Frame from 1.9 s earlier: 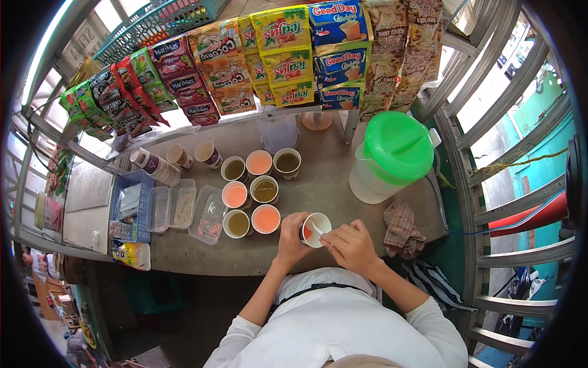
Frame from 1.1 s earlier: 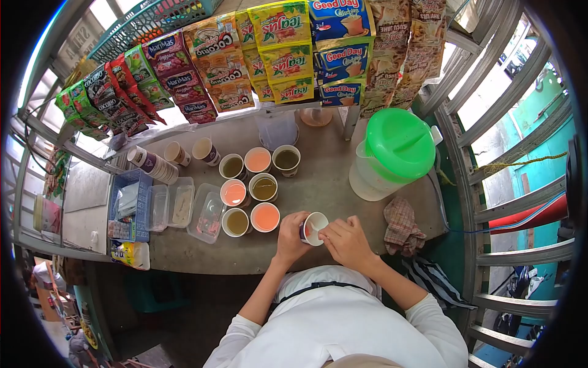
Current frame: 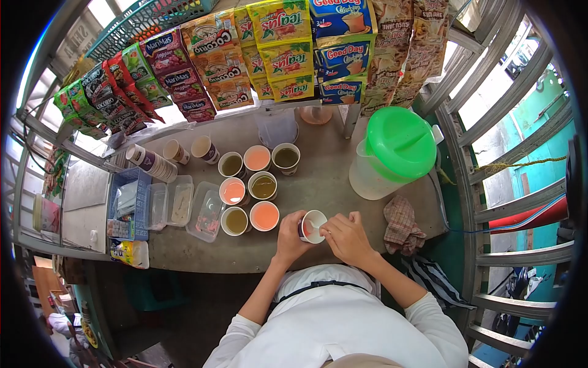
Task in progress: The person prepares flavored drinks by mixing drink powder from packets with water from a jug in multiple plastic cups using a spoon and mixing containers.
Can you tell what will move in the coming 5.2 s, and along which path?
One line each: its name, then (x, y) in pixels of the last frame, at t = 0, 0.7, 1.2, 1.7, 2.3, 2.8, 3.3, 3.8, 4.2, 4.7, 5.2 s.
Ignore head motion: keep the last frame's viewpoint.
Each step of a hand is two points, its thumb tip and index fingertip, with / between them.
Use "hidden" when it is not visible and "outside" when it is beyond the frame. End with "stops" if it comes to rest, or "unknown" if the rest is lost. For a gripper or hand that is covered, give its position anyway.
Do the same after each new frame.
white plastic spoon: (315, 226) (316, 225) (323, 221) (317, 230) (326, 223) (319, 227) (315, 237) (318, 240) (319, 237) (317, 230) (321, 226)
right hand: (324, 233)/(325, 233) (324, 233)/(326, 232) (331, 238)/(332, 235) (330, 243)/(331, 240) (337, 240)/(337, 239) (332, 241)/(333, 240) (334, 250)/(334, 249) (339, 251)/(336, 251) (343, 247)/(339, 248) (338, 240)/(336, 240) (331, 237)/(331, 238)

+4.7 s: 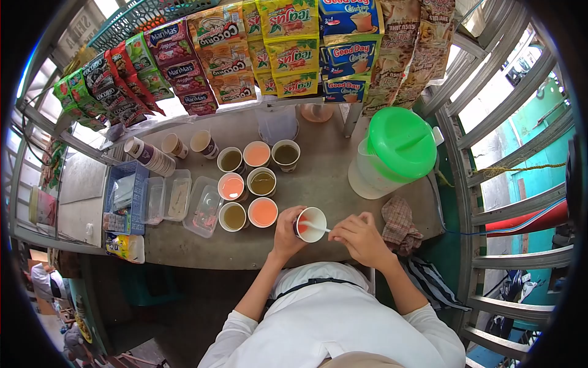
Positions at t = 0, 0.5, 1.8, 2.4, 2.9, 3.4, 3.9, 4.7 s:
purple and white paper cup: (311, 224) (312, 225) (312, 229) (299, 230) (299, 230) (299, 230) (299, 230) (246, 270)
white plastic spoon: (316, 227) (320, 224) (316, 226) (304, 228) (304, 231) (304, 231) (306, 230) (245, 270)
clear plastic container with pink residue: (203, 207) (203, 207) (203, 207) (203, 207) (203, 196) stops
left hand: (313, 231)/(301, 212) (315, 233)/(304, 211) (319, 243)/(303, 215) (208, 246)/(198, 233) (214, 223)/(214, 217) (216, 223)/(211, 213) (303, 253)/(281, 232) (264, 268)/(237, 260)
right hand: (338, 238)/(335, 238) (330, 235)/(330, 235) (325, 232)/(327, 232) (313, 236)/(316, 236) (313, 240)/(316, 239) (313, 241)/(316, 241) (318, 240)/(321, 239) (257, 275)/(258, 272)

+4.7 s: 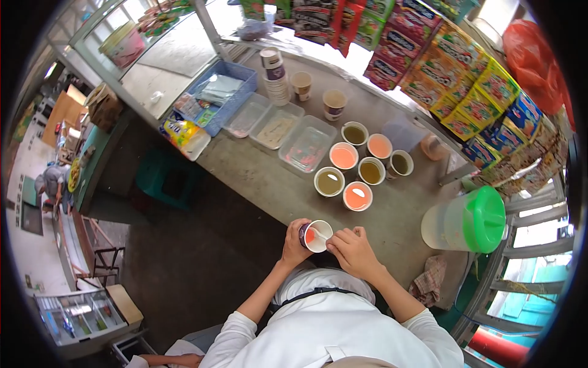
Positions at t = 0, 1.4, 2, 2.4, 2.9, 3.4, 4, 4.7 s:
purple and white paper cup: (317, 236) (301, 224) (303, 224) (338, 233) (372, 244) (378, 243) stops
white plastic spoon: (321, 236) (305, 227) (306, 227) (342, 230) (374, 244) (383, 245) stops
left hand: (319, 243)/(306, 221) (305, 232)/(291, 214) (307, 231)/(294, 212) (335, 243)/(334, 218) (359, 253)/(368, 229) (365, 250)/(374, 228) stops
right hand: (330, 247)/(331, 245) (314, 238)/(316, 236) (315, 234)/(316, 233) (343, 236)/(346, 235) (381, 253)/(376, 256) (382, 258)/(380, 257) (386, 255)/(383, 256) (385, 254)/(381, 255)

